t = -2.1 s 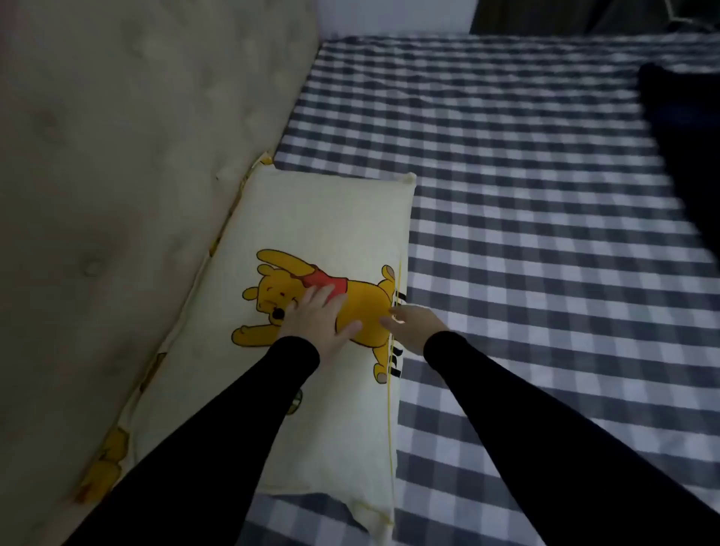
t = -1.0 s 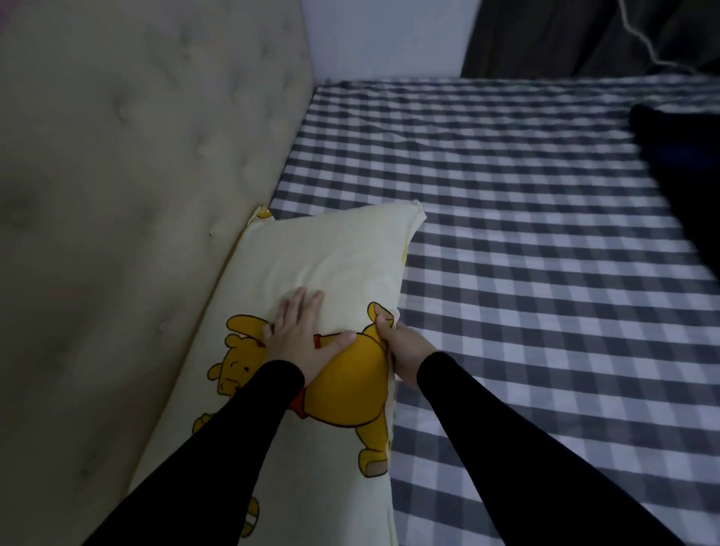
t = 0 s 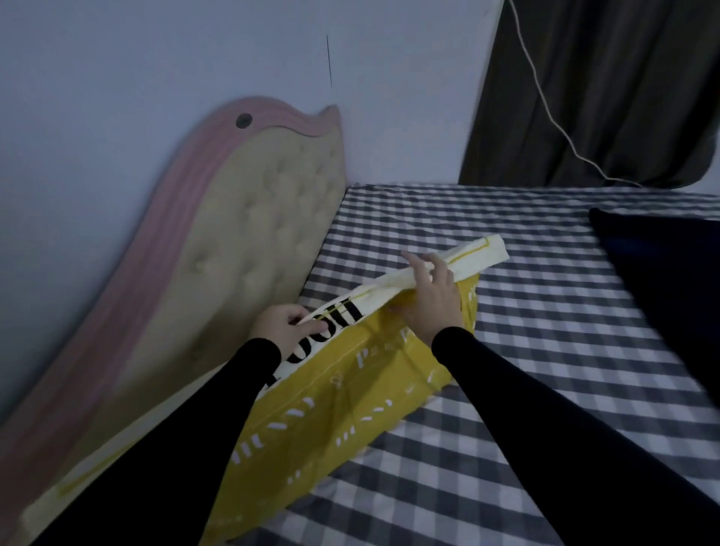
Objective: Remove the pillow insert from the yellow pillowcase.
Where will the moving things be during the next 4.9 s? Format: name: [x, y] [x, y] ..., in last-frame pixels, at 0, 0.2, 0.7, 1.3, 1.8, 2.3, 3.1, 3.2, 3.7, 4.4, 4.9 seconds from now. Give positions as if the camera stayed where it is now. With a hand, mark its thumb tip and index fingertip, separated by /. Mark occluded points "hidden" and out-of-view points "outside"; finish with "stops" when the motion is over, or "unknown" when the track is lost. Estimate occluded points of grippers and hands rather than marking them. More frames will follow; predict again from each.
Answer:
yellow Pooh pillowcase: [332, 388] [347, 389] [405, 360] [424, 344] [426, 336] [507, 293] [482, 401] [481, 407] [468, 410] [435, 417] [434, 427]
white pillow insert: hidden hidden hidden hidden hidden [592, 240] [547, 345] [535, 338] [515, 341] [489, 359] [471, 338]
left hand: [329, 322]/[312, 336] [385, 333]/[365, 313] [407, 288]/[397, 312] [464, 285]/[433, 257] [463, 274]/[447, 269] [471, 163]/[424, 171] [442, 165]/[393, 65] [449, 186]/[435, 135] [384, 152]/[384, 183] [357, 200]/[372, 210] [420, 270]/[411, 236]
right hand: [390, 303]/[404, 261] [421, 290]/[399, 291] [458, 272]/[453, 267] [461, 262]/[457, 247] [473, 236]/[466, 256] [476, 79]/[500, 132] [437, 176]/[463, 174] [434, 170]/[466, 176] [413, 235]/[434, 201] [372, 220]/[390, 212] [380, 191]/[416, 196]

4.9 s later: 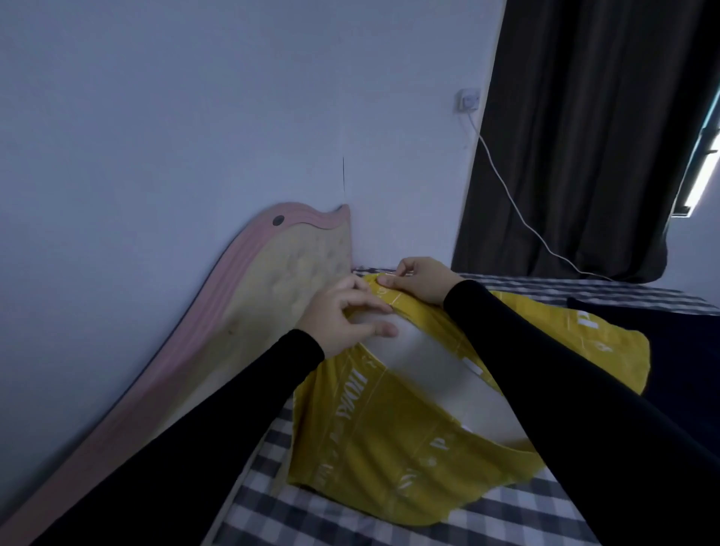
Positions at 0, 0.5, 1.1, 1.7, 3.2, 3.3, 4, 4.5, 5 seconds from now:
yellow Pooh pillowcase: [405, 428] [415, 438] [408, 449] [411, 437] [411, 445] [414, 438] [396, 413] [404, 404] [451, 447]
white pillow insert: [433, 377] [444, 387] [444, 393] [440, 371] [423, 373] [427, 373] [388, 328] [360, 279] [404, 357]
left hand: [399, 328]/[393, 308] [407, 348]/[402, 333] [425, 352]/[410, 323] [412, 329]/[370, 315] [501, 348]/[466, 318] [498, 355]/[468, 317] [457, 322]/[431, 284] [478, 272]/[435, 274] [436, 320]/[401, 307]
right hand: [377, 280]/[400, 284] [391, 294]/[411, 299] [399, 295]/[412, 297] [457, 313]/[465, 314] [513, 314]/[503, 312] [519, 316]/[510, 312] [499, 327]/[490, 327] [486, 352]/[502, 336] [504, 365]/[500, 367]

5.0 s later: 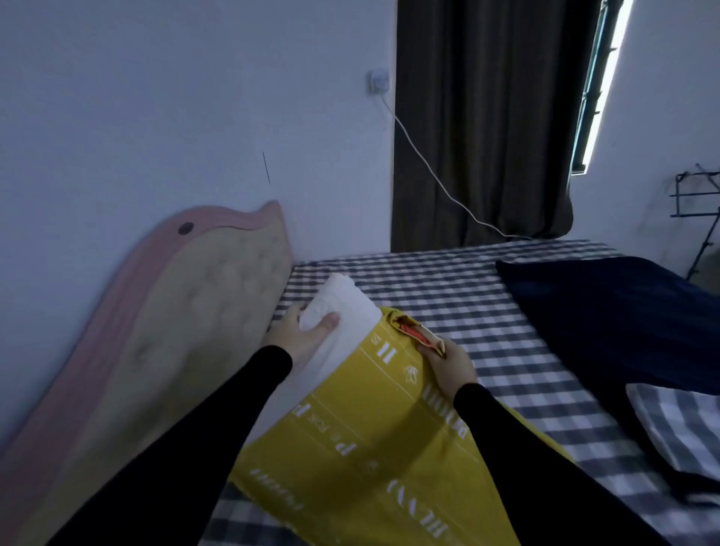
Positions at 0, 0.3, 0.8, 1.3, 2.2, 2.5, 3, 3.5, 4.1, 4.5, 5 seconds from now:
yellow Pooh pillowcase: [377, 433] [382, 457] [371, 468] [354, 473] [386, 456] [376, 464] [368, 448] [355, 471] [360, 449] [392, 438] [403, 431]
white pillow insert: [317, 355] [285, 382] [256, 413] [240, 422] [248, 424] [239, 451] [227, 432] [224, 457] [232, 431] [256, 409] [257, 418]
left hand: [342, 312]/[312, 303] [366, 349]/[352, 301] [335, 380]/[320, 346] [321, 381]/[300, 356] [320, 369]/[306, 338] [294, 374]/[274, 360] [268, 472]/[249, 454] outside/[221, 498] [256, 490]/[231, 434] [291, 430]/[266, 391] [273, 426]/[261, 406]
right hand: [418, 343]/[416, 345] [398, 352]/[402, 357] [360, 372]/[368, 369] [339, 388]/[348, 372] [360, 344]/[361, 337] [343, 375]/[350, 360] [315, 464]/[320, 434] outside/[283, 512] [320, 485]/[315, 441] [312, 449]/[306, 398] [311, 458]/[313, 406]

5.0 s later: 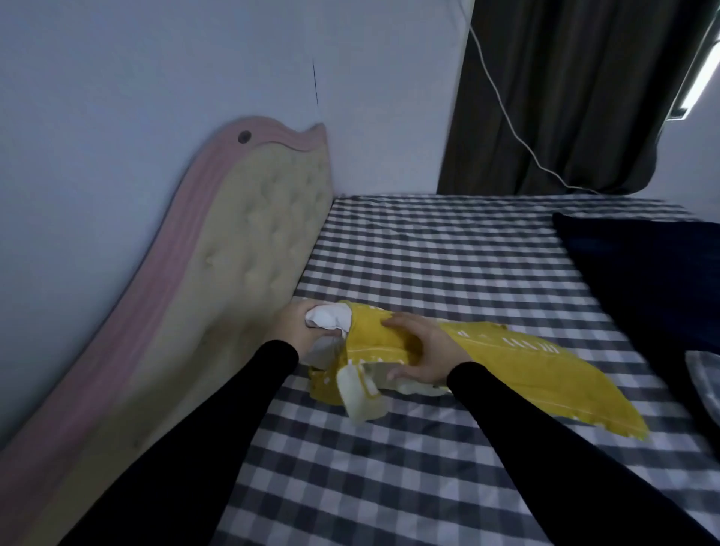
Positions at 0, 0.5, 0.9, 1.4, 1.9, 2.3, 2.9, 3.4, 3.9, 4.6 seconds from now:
yellow Pooh pillowcase: [478, 355] [471, 362] [483, 359] [469, 386] [440, 393] [451, 403] [461, 400] [530, 391] [541, 448] [516, 463]
white pillow insert: [328, 326] [331, 340] [347, 313] [348, 315] [349, 329] [347, 328] [329, 358] [346, 356] [370, 418] [364, 429]
left hand: [345, 335]/[330, 316] [345, 325]/[330, 316] [325, 267]/[324, 281] [309, 225]/[299, 242] [378, 337]/[352, 281] [386, 341]/[375, 284] [361, 341]/[350, 322] [361, 326]/[347, 314] [449, 406]/[430, 367] [435, 410]/[422, 397]
right hand: [383, 367]/[383, 322] [372, 344]/[379, 339] [410, 326]/[430, 331] [410, 331]/[425, 311] [396, 347]/[407, 306] [405, 353]/[420, 318] [407, 371]/[422, 336] [463, 361]/[482, 340] [456, 396]/[468, 376] [465, 398]/[490, 408]

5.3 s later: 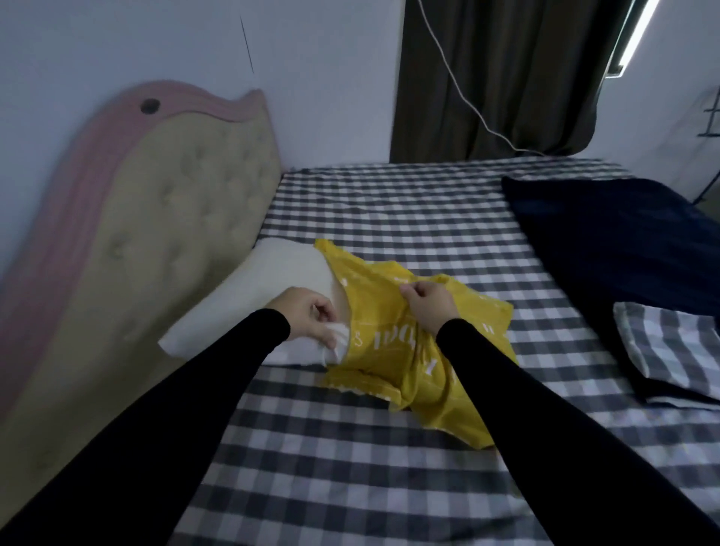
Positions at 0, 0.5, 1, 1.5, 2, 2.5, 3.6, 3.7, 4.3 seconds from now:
yellow Pooh pillowcase: [419, 347] [422, 352] [396, 358] [396, 363] [393, 371] [404, 392] [429, 417] [430, 419] [445, 408]
white pillow insert: [270, 298] [305, 392] [302, 387] [295, 388] [286, 398] [268, 438] [284, 437] [283, 440] [283, 404]
left hand: [338, 350]/[333, 328] [347, 351]/[333, 344] [328, 329]/[317, 311] [323, 340]/[302, 312] [317, 350]/[303, 324] [307, 389]/[286, 353] [358, 411]/[340, 349] [355, 414]/[343, 365] [325, 382]/[319, 349]
right hand: [401, 285]/[402, 303] [375, 383]/[390, 392] [351, 312]/[363, 312] [353, 329]/[372, 314] [349, 325]/[368, 330] [363, 341]/[387, 337] [364, 373]/[379, 326] [367, 376]/[379, 331] [415, 365]/[434, 327]

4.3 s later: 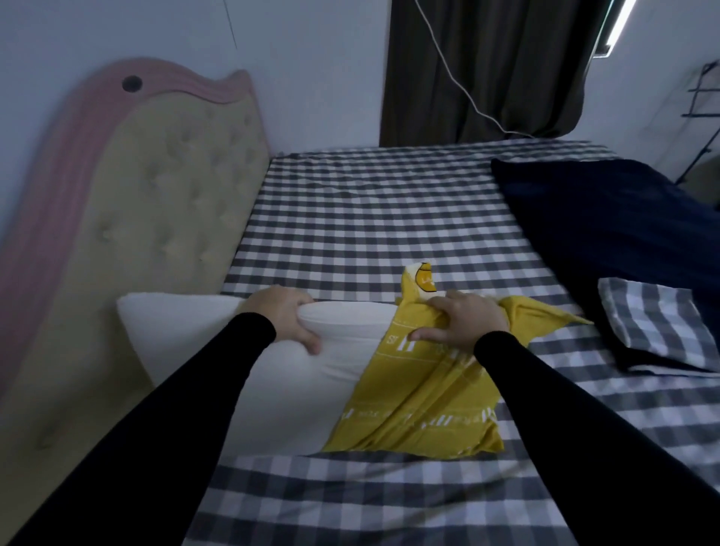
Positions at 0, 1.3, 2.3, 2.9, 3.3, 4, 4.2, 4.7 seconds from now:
yellow Pooh pillowcase: [439, 377] [430, 368] [422, 359] [424, 360] [421, 363] [427, 366] [430, 367] [431, 372]
white pillow insert: [281, 377] [296, 371] [264, 352] [260, 341] [256, 346] [268, 338] [278, 338] [281, 341]
left hand: [322, 355]/[315, 324] [391, 331]/[365, 318] [380, 329]/[341, 316] [398, 307]/[373, 287] [394, 312]/[365, 301] [399, 308]/[370, 285] [430, 316]/[404, 289] [418, 310]/[391, 311]
right hand: [409, 336]/[427, 301] [449, 297]/[488, 287] [496, 299]/[502, 308] [444, 295]/[452, 293] [463, 294]/[459, 300] [447, 294]/[455, 288] [459, 296]/[462, 296] [472, 296]/[471, 302]

